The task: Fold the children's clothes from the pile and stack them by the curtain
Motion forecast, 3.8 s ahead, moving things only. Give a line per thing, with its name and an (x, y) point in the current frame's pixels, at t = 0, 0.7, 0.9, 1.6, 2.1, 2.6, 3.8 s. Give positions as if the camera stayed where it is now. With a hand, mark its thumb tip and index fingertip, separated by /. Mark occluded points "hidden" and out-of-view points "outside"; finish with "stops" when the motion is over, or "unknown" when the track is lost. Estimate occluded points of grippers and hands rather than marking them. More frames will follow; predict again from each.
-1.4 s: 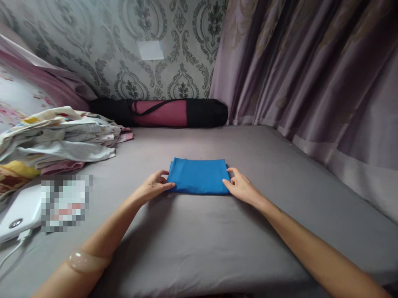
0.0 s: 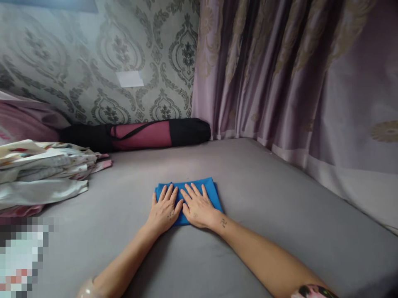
left hand: (181, 201)/(178, 189) (188, 204)/(183, 188) (187, 202)/(181, 189) (170, 194)/(167, 184) (167, 193)/(168, 188) (141, 184)/(149, 185) (160, 188)/(162, 183)

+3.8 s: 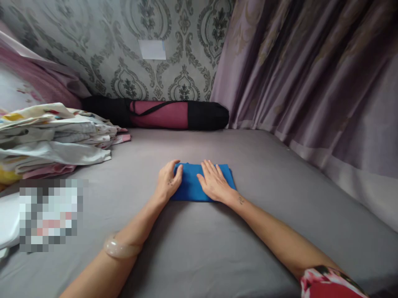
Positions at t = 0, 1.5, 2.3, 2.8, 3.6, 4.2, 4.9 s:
blue children's T-shirt: (200, 182) (201, 182) (213, 192) (203, 153) (198, 174) stops
left hand: (181, 166)/(182, 162) (195, 167)/(193, 162) (193, 180)/(192, 177) (182, 161)/(188, 158) (196, 170)/(197, 164) (198, 169)/(195, 161) (198, 170)/(193, 160)
right hand: (198, 175)/(202, 163) (221, 169)/(218, 160) (262, 181)/(249, 177) (236, 164)/(225, 161) (215, 169)/(210, 161) (200, 172)/(198, 162) (205, 170)/(205, 160)

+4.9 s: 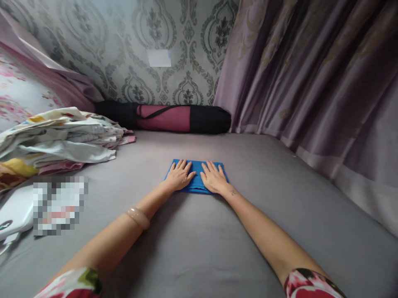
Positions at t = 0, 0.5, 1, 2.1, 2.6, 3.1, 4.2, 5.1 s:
blue children's T-shirt: (197, 176) (197, 176) (197, 176) (192, 178) (232, 181) (306, 193) (320, 196) (320, 196)
left hand: (195, 172)/(191, 163) (184, 169)/(181, 162) (180, 169)/(177, 161) (180, 171)/(172, 172) (222, 169)/(218, 164) (290, 187)/(285, 174) (203, 175)/(202, 172) (203, 176)/(204, 174)
right hand: (202, 173)/(203, 164) (210, 169)/(216, 163) (207, 171)/(211, 163) (216, 177)/(218, 178) (260, 183)/(260, 181) (343, 195)/(330, 183) (291, 190)/(297, 186) (293, 171)/(298, 171)

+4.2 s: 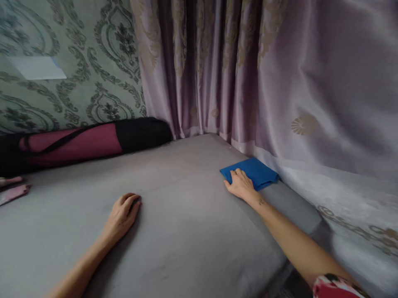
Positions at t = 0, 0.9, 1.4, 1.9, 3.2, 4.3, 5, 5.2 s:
white children's shirt with colorful print: outside outside outside outside outside (35, 168) (102, 193) (113, 186)
right hand: (227, 181)/(231, 175) (223, 164)/(229, 161) (219, 175)/(224, 168) (190, 181)/(192, 170) (103, 237)/(109, 217) (101, 227)/(104, 213) (128, 178)/(128, 177) (138, 162)/(137, 158)

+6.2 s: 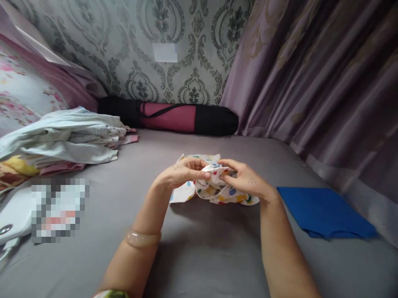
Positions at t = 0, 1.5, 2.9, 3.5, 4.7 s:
left hand: (211, 177)/(211, 173) (201, 174)/(198, 179) (213, 177)/(205, 178) (213, 178)/(204, 182) (213, 178)/(207, 183)
right hand: (223, 176)/(217, 164) (216, 180)/(217, 184) (211, 177)/(209, 179) (215, 180)/(219, 183) (216, 176)/(216, 183)

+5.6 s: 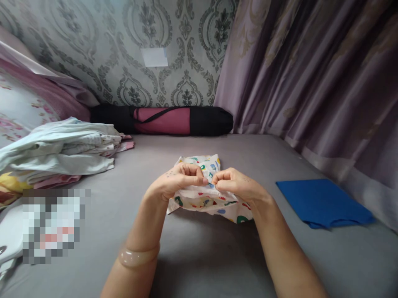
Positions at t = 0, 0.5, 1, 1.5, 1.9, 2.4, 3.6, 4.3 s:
white children's shirt with colorful print: (207, 190) (207, 188) (207, 188) (206, 186) (206, 185) (210, 183) (212, 183) (216, 185)
left hand: (209, 181)/(199, 184) (199, 174)/(188, 178) (193, 175)/(186, 178) (188, 176)/(189, 176) (181, 174)/(181, 176) (180, 170)/(183, 166) (184, 154)/(189, 166) (186, 164)/(184, 163)
right hand: (219, 189)/(218, 192) (224, 186)/(218, 191) (216, 182)/(211, 184) (223, 173)/(220, 178) (232, 175)/(226, 178) (229, 167)/(226, 163) (230, 164)/(229, 162) (238, 176)/(236, 173)

